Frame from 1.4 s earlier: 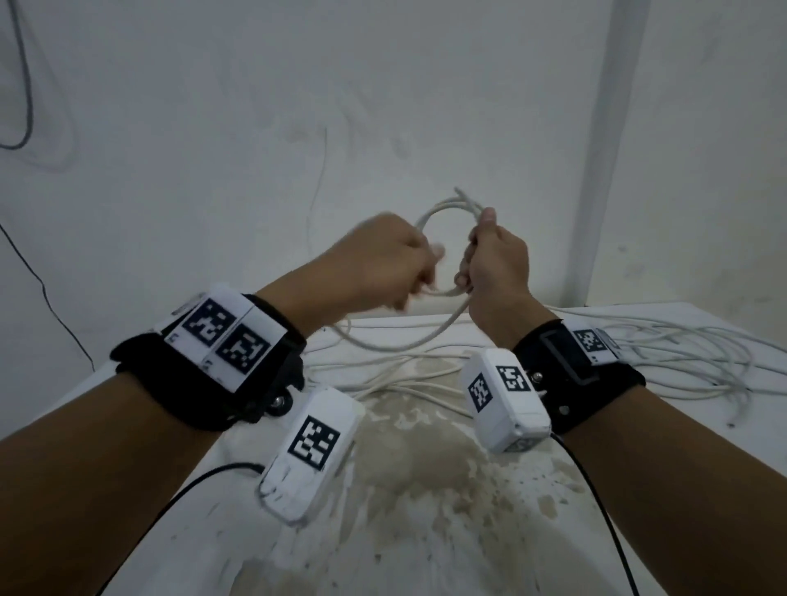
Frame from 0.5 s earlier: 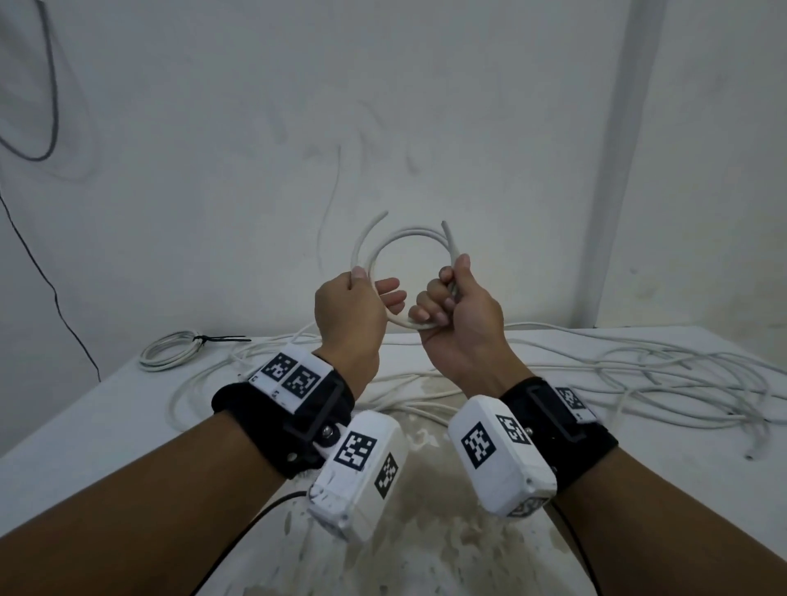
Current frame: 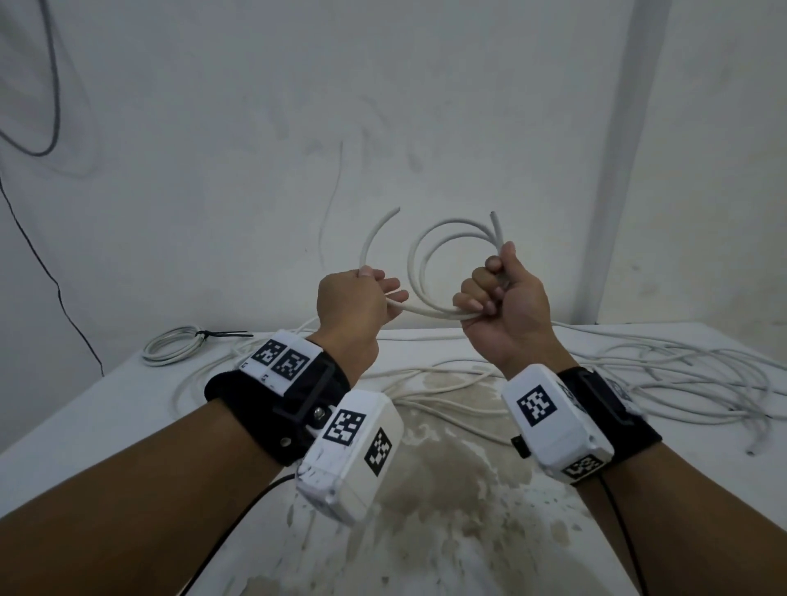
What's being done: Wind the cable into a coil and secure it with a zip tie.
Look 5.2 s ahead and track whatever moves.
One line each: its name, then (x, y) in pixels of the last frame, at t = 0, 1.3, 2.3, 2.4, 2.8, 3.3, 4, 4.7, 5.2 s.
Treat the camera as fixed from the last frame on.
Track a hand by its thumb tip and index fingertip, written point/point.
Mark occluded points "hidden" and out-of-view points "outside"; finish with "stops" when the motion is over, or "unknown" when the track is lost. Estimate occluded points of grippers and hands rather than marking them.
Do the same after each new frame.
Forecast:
short white cable: (445, 267) (419, 300) (424, 322) (424, 323) (413, 342) (413, 320) (413, 302) (410, 303) (397, 327)
left hand: (363, 271)/(386, 277) (390, 258)/(403, 285) (402, 275)/(428, 273) (410, 273)/(434, 277) (431, 278)/(426, 305) (383, 253)/(395, 287) (376, 256)/(392, 269) (366, 254)/(386, 270) (441, 262)/(426, 277)
right hand: (506, 244)/(496, 269) (450, 263)/(451, 291) (442, 278)/(447, 306) (440, 280)/(448, 307) (440, 266)/(429, 317) (437, 267)/(439, 297) (447, 270)/(443, 289) (446, 267)/(438, 286) (424, 281)/(426, 298)

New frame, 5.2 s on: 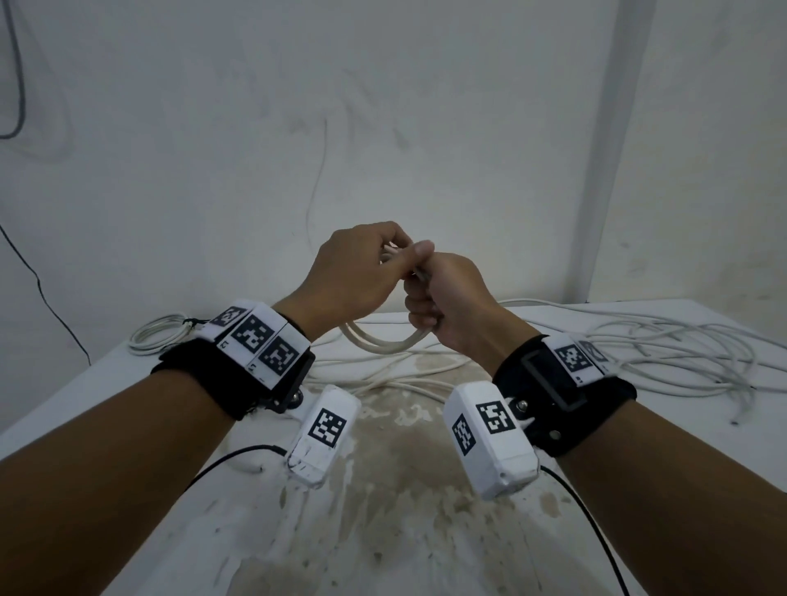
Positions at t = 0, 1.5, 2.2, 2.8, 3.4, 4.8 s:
short white cable: (385, 307) (397, 317) (446, 344) (593, 385) (592, 392) (583, 395)
bent black zip tie: hidden hidden hidden hidden outside (704, 471)
left hand: (428, 239)/(413, 256) (399, 244)/(393, 269) (444, 273)/(443, 296) (599, 309)/(595, 332) (597, 313)/(594, 338) (583, 318)/(584, 342)
right hand: (411, 260)/(413, 277) (418, 259)/(401, 286) (467, 287)/(448, 306) (699, 387)/(706, 399) outside outside

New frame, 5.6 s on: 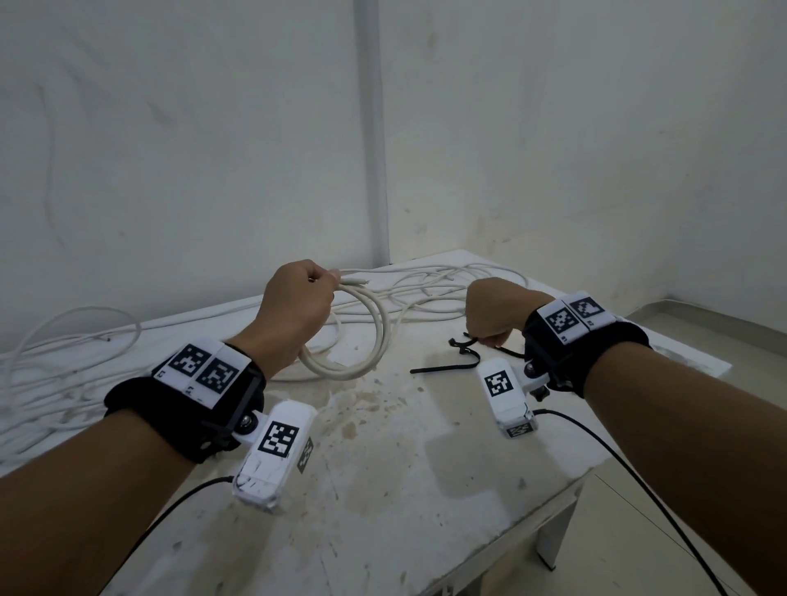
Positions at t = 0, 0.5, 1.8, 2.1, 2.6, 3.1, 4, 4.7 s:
short white cable: (347, 331) (308, 328) (208, 327) (202, 330) (168, 321) (180, 323) (179, 327) (183, 337)
black zip tie: (492, 345) (364, 316) (198, 266) (199, 276) (153, 263) (174, 281) (173, 287) (190, 292)
left hand: (333, 265)/(336, 287) (291, 262)/(294, 282) (187, 273)/(199, 290) (181, 271)/(191, 284) (146, 278)/(152, 288) (155, 270)/(159, 293) (154, 276)/(160, 299) (178, 278)/(184, 292)
right hand: (489, 330)/(485, 338) (351, 277)/(351, 284) (202, 271)/(193, 250) (189, 272)/(194, 254) (136, 270)/(150, 277) (174, 257)/(166, 252) (162, 269)/(165, 267) (186, 279)/(178, 272)

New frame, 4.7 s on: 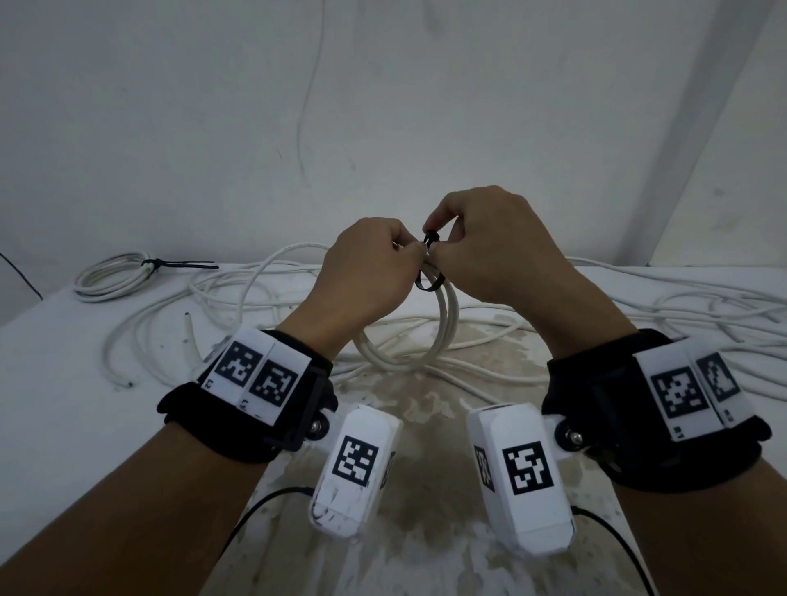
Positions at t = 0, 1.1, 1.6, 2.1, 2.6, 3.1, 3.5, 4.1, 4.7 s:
short white cable: (408, 317) (470, 336) (442, 318) (460, 326) (455, 312) (446, 315) (462, 332) (461, 358) (464, 355)
black zip tie: (429, 261) (488, 251) (458, 219) (479, 220) (476, 214) (458, 205) (475, 229) (470, 255) (478, 249)
left hand: (420, 238)/(423, 259) (466, 249)/(470, 268) (426, 234)/(440, 253) (451, 239)/(458, 265) (452, 224)/(457, 221) (438, 229)/(449, 238) (454, 251)/(474, 267) (451, 271)/(469, 289) (454, 268)/(467, 283)
right hand: (431, 243)/(422, 231) (476, 200)/(472, 207) (441, 195)/(446, 223) (461, 192)/(469, 220) (457, 202)/(463, 228) (440, 204)/(456, 221) (458, 222)/(474, 250) (455, 242)/(469, 260) (455, 249)/(478, 257)

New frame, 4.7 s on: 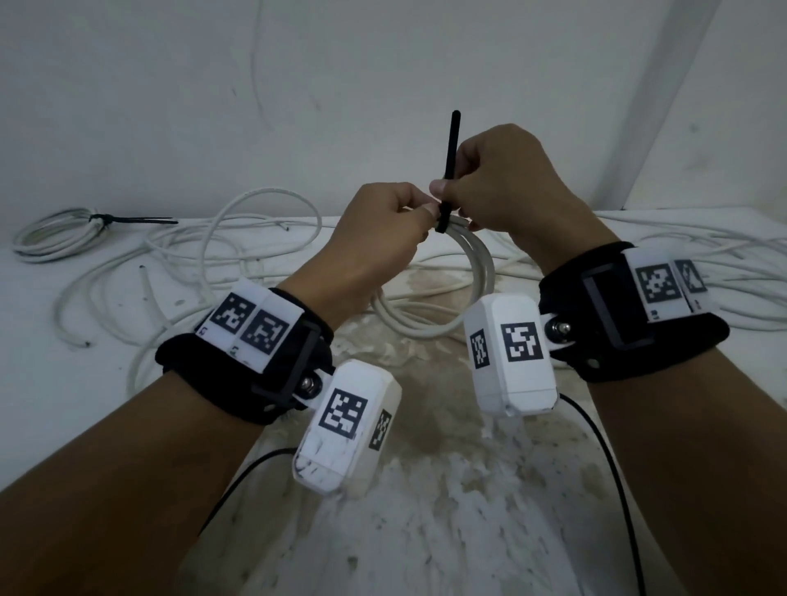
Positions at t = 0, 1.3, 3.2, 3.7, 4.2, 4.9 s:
short white cable: (434, 281) (176, 107) (55, 221) stops
black zip tie: (449, 173) (305, 13) (111, 203) (133, 213) stops
left hand: (428, 206)/(441, 221) (42, 5)/(132, 77) (7, 270)/(7, 282) (6, 279)/outside (84, 252)/(88, 262) (226, 266)/(149, 236)
right hand: (428, 187)/(452, 193) outside/(242, 21) (78, 188)/(107, 205) (168, 162)/(164, 165) (260, 126)/(258, 135) (377, 258)/(389, 231)

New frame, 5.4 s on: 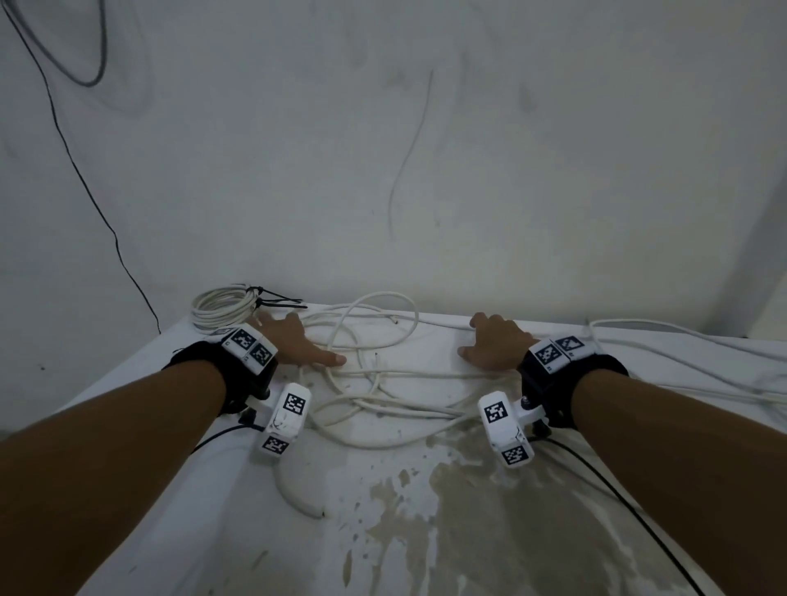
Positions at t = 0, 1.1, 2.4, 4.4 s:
long white cable: (375, 372) (424, 337) (437, 201) (473, 404)
left hand: (352, 361)/(293, 326) (348, 412)/(346, 413) (471, 320)/(487, 314) (331, 271)/(359, 290)
right hand: (458, 348)/(476, 324) (500, 306)/(526, 314) (554, 263)/(569, 315) (784, 382)/outside

